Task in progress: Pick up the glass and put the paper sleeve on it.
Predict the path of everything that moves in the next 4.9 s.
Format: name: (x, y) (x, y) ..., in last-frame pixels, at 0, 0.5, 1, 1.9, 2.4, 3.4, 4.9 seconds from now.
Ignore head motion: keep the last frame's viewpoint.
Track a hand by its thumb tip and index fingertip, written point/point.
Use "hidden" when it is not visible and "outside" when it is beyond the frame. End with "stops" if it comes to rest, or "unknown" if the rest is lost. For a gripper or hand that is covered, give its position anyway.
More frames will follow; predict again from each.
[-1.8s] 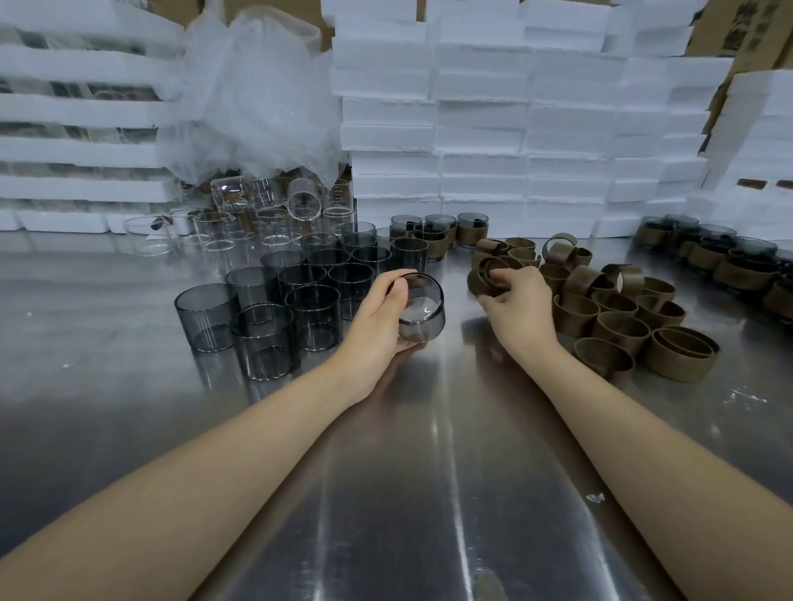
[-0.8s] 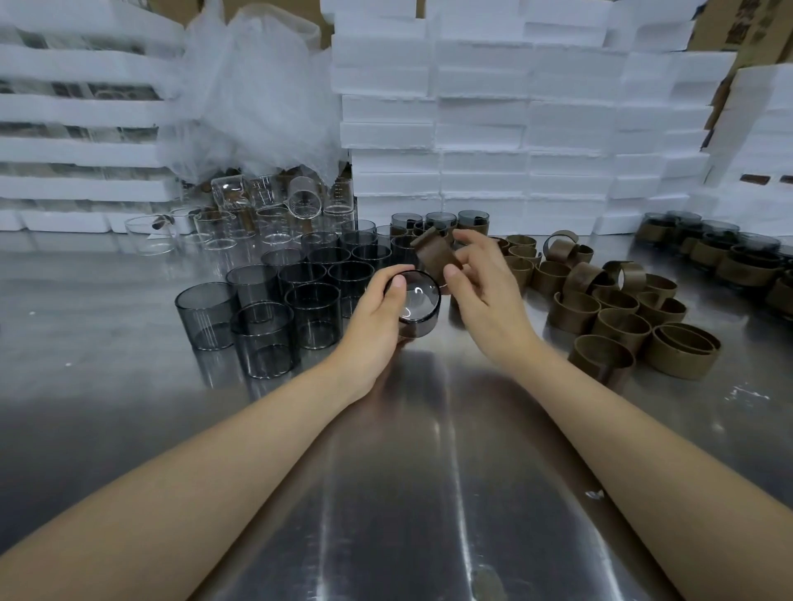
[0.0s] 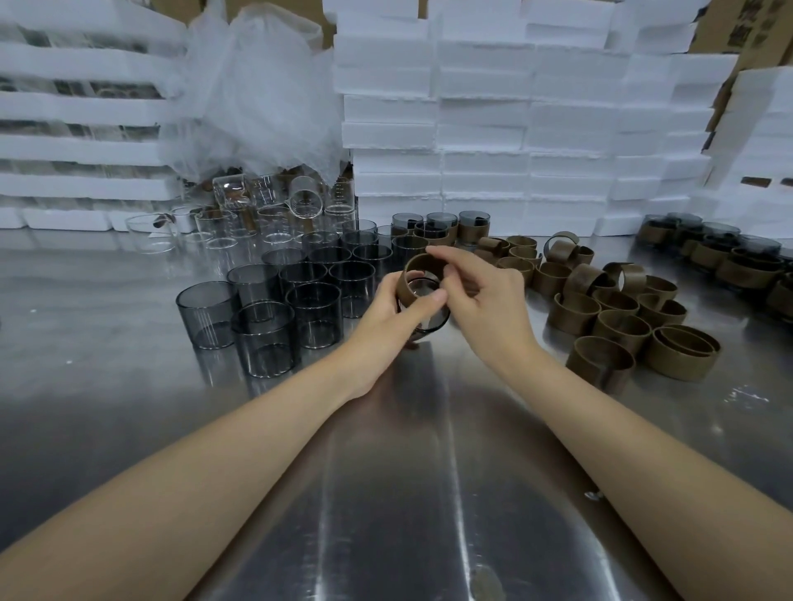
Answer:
smoky ribbed glass: (425, 307) (414, 306) (411, 310) (415, 304) (434, 284) (436, 285) (432, 294)
brown paper sleeve: (421, 279) (412, 276) (412, 286) (417, 284) (433, 271) (442, 285) (432, 295)
left hand: (445, 294)/(432, 279) (420, 297)/(427, 277) (417, 319)/(420, 290) (414, 314)/(432, 274) (417, 257)/(441, 259) (422, 271)/(440, 267) (441, 331)/(406, 280)
right hand: (449, 268)/(428, 246) (440, 270)/(420, 243) (440, 289)/(402, 246) (428, 278)/(411, 289) (452, 244)/(419, 252) (449, 262)/(430, 244) (457, 274)/(433, 269)

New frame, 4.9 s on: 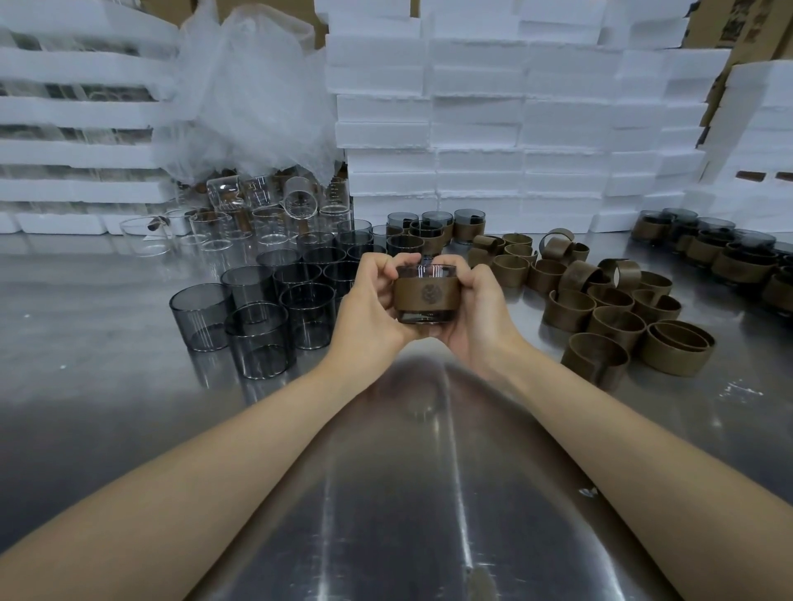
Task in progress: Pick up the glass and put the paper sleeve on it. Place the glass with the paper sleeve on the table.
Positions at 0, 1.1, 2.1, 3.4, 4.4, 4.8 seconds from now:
smoky ribbed glass: (426, 292) (419, 288) (415, 295) (459, 240) stops
brown paper sleeve: (426, 294) (419, 289) (415, 297) (458, 246) stops
left hand: (435, 330)/(399, 279) (433, 329)/(391, 276) (430, 330)/(391, 283) (430, 335)/(432, 311) (421, 328)/(424, 300) (414, 272)/(391, 241)
right hand: (451, 273)/(427, 268) (435, 263)/(410, 262) (438, 269)/(419, 279) (434, 304)/(433, 268) (414, 262)/(425, 256) (421, 286)/(424, 281)

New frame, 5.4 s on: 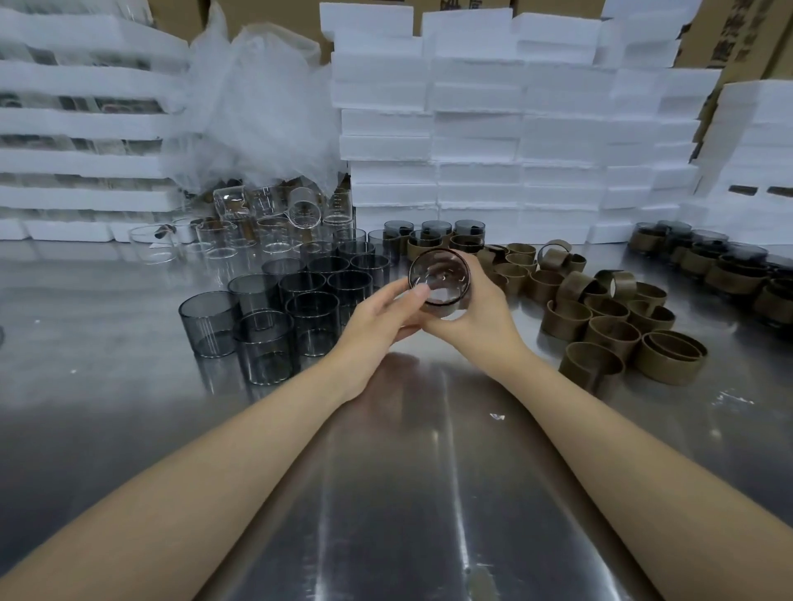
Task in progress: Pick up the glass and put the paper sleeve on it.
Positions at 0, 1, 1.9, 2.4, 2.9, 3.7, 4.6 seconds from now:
smoky ribbed glass: (439, 279) (421, 308) (420, 310) (439, 297) (423, 289) (414, 298) (405, 305)
left hand: (427, 289)/(433, 285) (414, 280)/(426, 289) (451, 331)/(427, 300) (428, 308)/(433, 296) (391, 268)/(421, 270) (414, 277)/(425, 265) (431, 282)/(421, 278)
right hand: (411, 309)/(429, 256) (423, 335)/(407, 281) (412, 334)/(406, 290) (421, 334)/(420, 282) (398, 316)/(414, 272) (426, 264)/(387, 313) (428, 273)/(404, 313)

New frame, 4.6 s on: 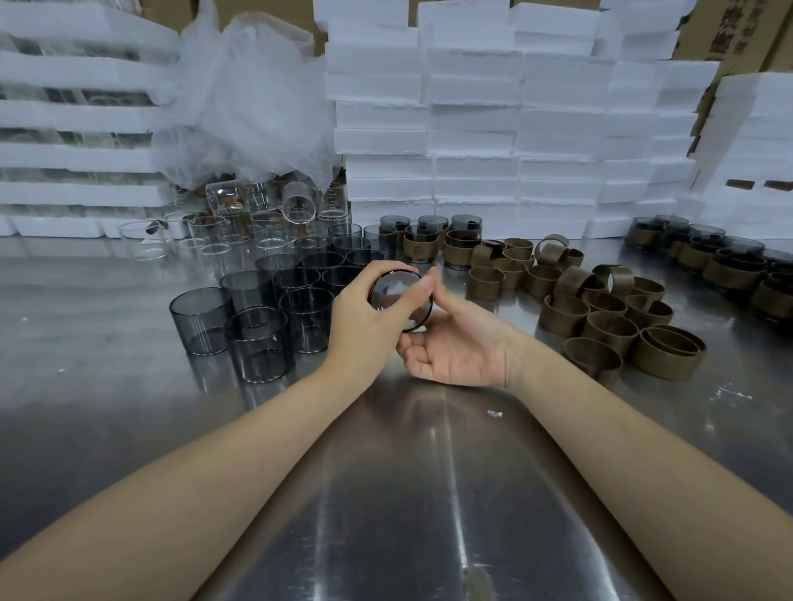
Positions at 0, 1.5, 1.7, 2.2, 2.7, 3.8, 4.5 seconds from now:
smoky ribbed glass: (400, 300) (406, 303) (403, 301) (412, 303) (399, 295) (422, 278) (396, 307)
left hand: (427, 277)/(417, 273) (363, 266)/(419, 288) (356, 263)/(424, 286) (400, 269)/(435, 292) (419, 305)/(388, 280) (457, 314)/(445, 268) (366, 263)/(425, 297)
right hand: (424, 268)/(400, 308) (410, 352)/(412, 302) (400, 344)/(395, 282) (390, 345)/(423, 251) (419, 270)/(409, 263) (432, 284)/(435, 293) (374, 350)/(406, 304)

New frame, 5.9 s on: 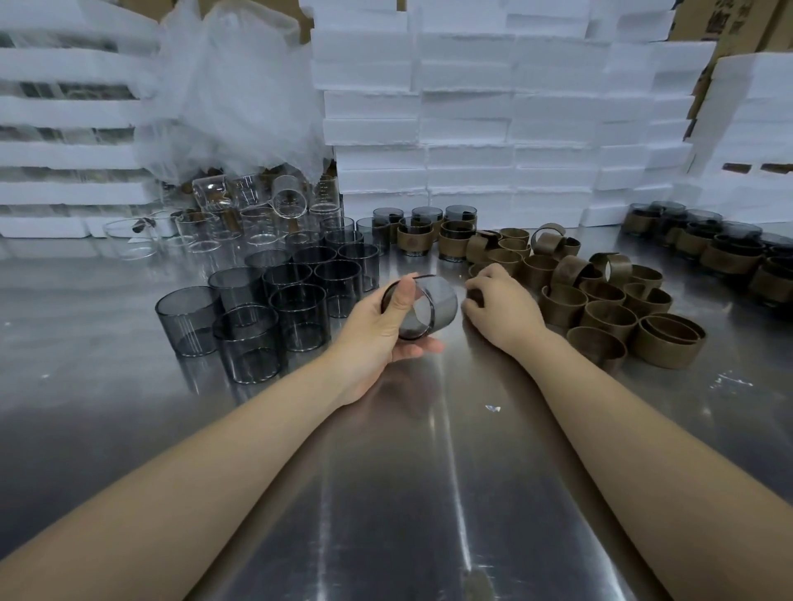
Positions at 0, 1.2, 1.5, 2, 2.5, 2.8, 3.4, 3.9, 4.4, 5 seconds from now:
smoky ribbed glass: (420, 306) (409, 297) (406, 293) (407, 286) (401, 284) (400, 284) (405, 288) (413, 289) (425, 278) (424, 278)
brown paper sleeve: (478, 283) (416, 271) (415, 277) (410, 272) (408, 271) (406, 274) (410, 282) (417, 281) (426, 266) (425, 275)
left hand: (421, 279)/(429, 282) (417, 302)/(411, 264) (393, 275)/(401, 264) (409, 285)/(403, 264) (394, 288)/(391, 260) (392, 290)/(393, 262) (387, 300)/(393, 257) (391, 299)/(409, 264) (406, 261)/(433, 276) (403, 256)/(409, 280)
right hand: (467, 297)/(465, 291) (429, 274)/(416, 280) (439, 265)/(418, 258) (431, 269)/(416, 235) (431, 271)/(403, 264) (430, 274)/(401, 271) (433, 281)/(412, 277) (433, 271)/(426, 273) (438, 240)/(407, 253) (446, 236)/(428, 240)

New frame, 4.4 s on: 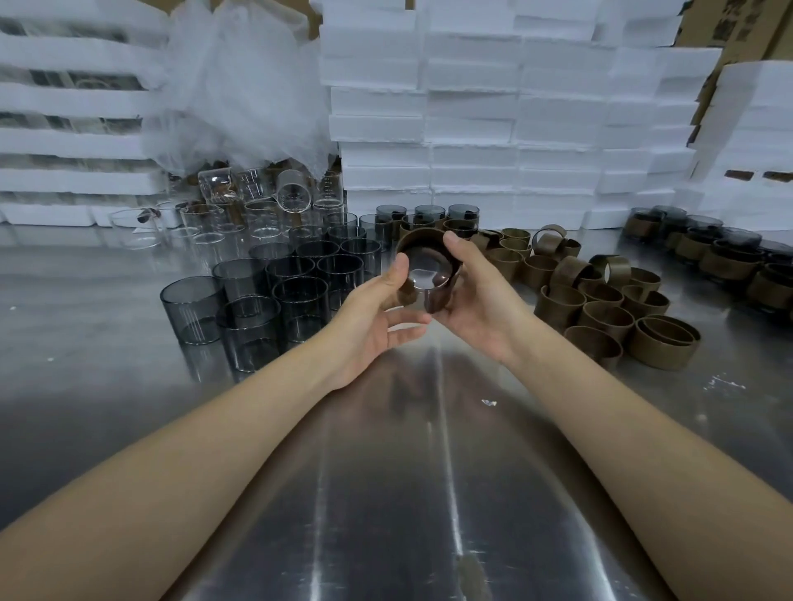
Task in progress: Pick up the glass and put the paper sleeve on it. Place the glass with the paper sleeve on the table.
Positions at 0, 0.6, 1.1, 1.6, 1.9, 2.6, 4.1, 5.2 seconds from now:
smoky ribbed glass: (426, 274) (424, 274) (427, 269) (422, 285) (414, 281) (413, 283) (412, 283) (427, 256)
brown paper sleeve: (428, 261) (426, 270) (429, 270) (422, 284) (414, 285) (413, 281) (412, 283) (428, 262)
left hand: (408, 256)/(434, 272) (405, 251)/(410, 275) (404, 253)/(420, 270) (433, 324)/(414, 258) (416, 316)/(402, 239) (421, 319)/(396, 253) (425, 322)/(406, 258) (390, 315)/(413, 290)
right hand: (440, 236)/(409, 249) (447, 233)/(430, 236) (444, 239)/(434, 222) (445, 253)/(414, 254) (444, 254)/(399, 262) (438, 263)/(406, 273) (463, 249)/(419, 263) (421, 318)/(404, 284)

